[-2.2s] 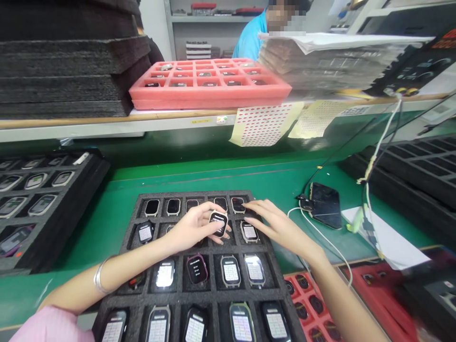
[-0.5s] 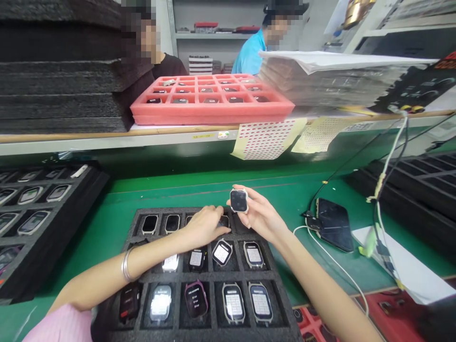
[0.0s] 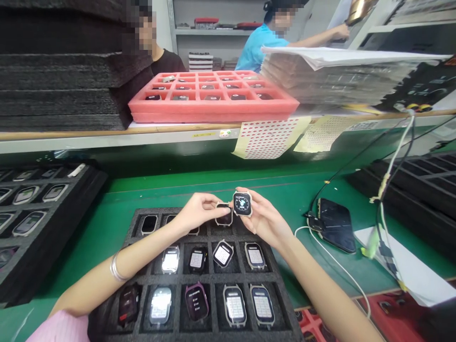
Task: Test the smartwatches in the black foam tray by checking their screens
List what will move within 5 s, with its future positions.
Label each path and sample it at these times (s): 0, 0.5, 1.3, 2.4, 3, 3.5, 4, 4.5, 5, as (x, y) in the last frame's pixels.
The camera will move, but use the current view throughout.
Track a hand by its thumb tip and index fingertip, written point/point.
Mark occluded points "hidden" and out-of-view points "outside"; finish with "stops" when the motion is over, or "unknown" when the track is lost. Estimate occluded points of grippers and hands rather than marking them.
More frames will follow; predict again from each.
silver smartwatch: (242, 203) (239, 207) (237, 209) (241, 216) (240, 219) (238, 218) (242, 212) (244, 213) (245, 216)
silver smartwatch: (224, 215) (211, 207) (212, 211) (213, 213) (212, 212) (211, 211) (215, 208) stops
left hand: (230, 212)/(227, 210) (222, 204)/(222, 200) (220, 217)/(223, 196) (220, 219)/(225, 200) (220, 217)/(225, 198) (219, 218)/(223, 198) (217, 208)/(220, 195) (217, 209)/(222, 198) (222, 209)/(220, 199)
right hand: (249, 201)/(237, 189) (246, 204)/(235, 191) (244, 209)/(234, 194) (248, 215)/(236, 202) (247, 218)/(233, 203) (246, 216)/(231, 201) (245, 212)/(235, 196) (246, 209)/(236, 196) (242, 229)/(235, 202)

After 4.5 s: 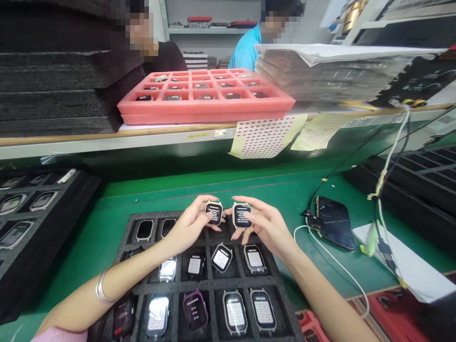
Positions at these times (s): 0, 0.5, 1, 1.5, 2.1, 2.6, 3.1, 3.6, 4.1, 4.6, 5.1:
silver smartwatch: (242, 215) (243, 218) (242, 224) (242, 225) (239, 223) (239, 223) (239, 223) hidden hidden hidden hidden
silver smartwatch: (214, 213) (213, 213) (214, 216) (223, 220) hidden hidden (214, 227) stops
silver smartwatch: hidden hidden hidden hidden (187, 226) (190, 214) (194, 197) (183, 214) (183, 216) (190, 220) (188, 221)
silver smartwatch: (168, 227) (168, 227) (168, 227) (168, 227) (166, 229) (163, 228) (136, 206) (152, 212) (149, 216) (156, 231) (150, 228)
left hand: (214, 212)/(219, 200) (219, 212)/(217, 202) (223, 214)/(218, 206) (228, 233)/(230, 215) (173, 219)/(172, 217) (176, 229)/(166, 220) (144, 186)/(168, 183) (171, 212)/(174, 193) (168, 218)/(170, 196) (174, 231)/(179, 212) (171, 229)/(176, 208)
right hand: (243, 211)/(233, 197) (240, 232)/(232, 204) (237, 226)/(231, 205) (240, 218)/(233, 205) (183, 226)/(184, 223) unknown

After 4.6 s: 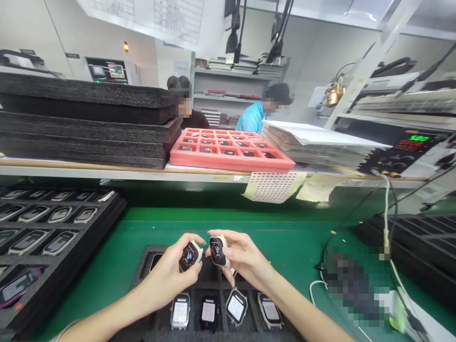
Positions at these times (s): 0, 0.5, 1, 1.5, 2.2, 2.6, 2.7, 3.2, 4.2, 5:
silver smartwatch: (218, 250) (212, 251) (211, 250) (209, 250) (210, 239) (211, 241) (211, 241) (203, 247) (203, 250) (204, 250)
silver smartwatch: (190, 256) (187, 252) (187, 250) (184, 250) (185, 240) (187, 242) (188, 242) (184, 253) stops
left hand: (199, 260)/(204, 243) (198, 257)/(202, 239) (198, 257)/(202, 238) (196, 254)/(200, 234) (188, 240)/(194, 224) (190, 242)/(197, 227) (191, 244)/(197, 229) (194, 260)/(198, 244) stops
right hand: (223, 249)/(209, 233) (221, 248)/(208, 231) (219, 249)/(206, 228) (219, 248)/(206, 227) (216, 236)/(207, 220) (216, 238)/(208, 224) (215, 239)/(208, 224) (211, 251)/(204, 237) (212, 253)/(201, 232) (213, 255)/(202, 234)

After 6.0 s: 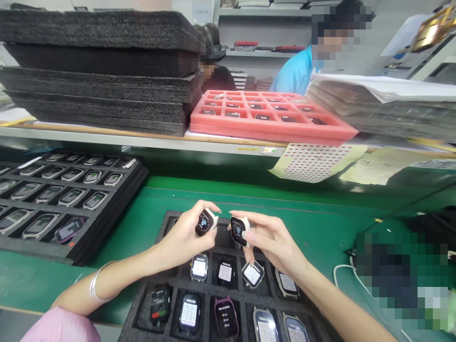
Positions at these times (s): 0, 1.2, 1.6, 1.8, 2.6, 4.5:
silver smartwatch: (239, 231) (238, 223) (234, 221) (226, 229) (214, 232) (214, 232)
silver smartwatch: (206, 222) (213, 218) (210, 214) (207, 214) (187, 209) (179, 221)
left hand: (215, 228)/(220, 213) (216, 217)/(222, 205) (213, 214)/(218, 203) (213, 214)/(215, 203) (194, 206)/(198, 196) (186, 218)/(184, 210)
right hand: (242, 232)/(230, 215) (237, 220)/(230, 203) (231, 235)/(226, 202) (225, 242)/(218, 219) (173, 226)/(170, 226) (228, 236)/(212, 215)

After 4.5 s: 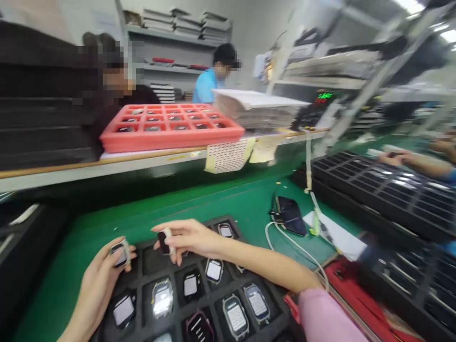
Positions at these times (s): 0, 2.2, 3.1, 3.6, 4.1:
silver smartwatch: (120, 255) (115, 245) (119, 251) stops
silver smartwatch: (165, 241) hidden (162, 241) (155, 243) (154, 247)
left hand: (126, 248)/(125, 238) (121, 240)/(121, 231) (124, 247)/(127, 236) stops

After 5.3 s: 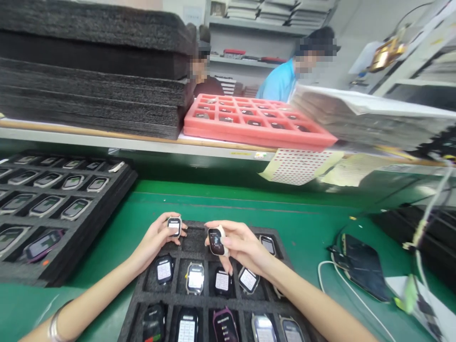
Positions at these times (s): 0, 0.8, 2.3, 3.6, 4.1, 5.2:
silver smartwatch: (216, 240) (217, 240) (212, 236) (213, 239) (218, 230) (219, 239)
right hand: (221, 240)/(207, 225) (222, 239)/(207, 225) (212, 230)/(203, 218) (219, 236)/(205, 222) (223, 228)/(211, 213) (223, 236)/(209, 222)

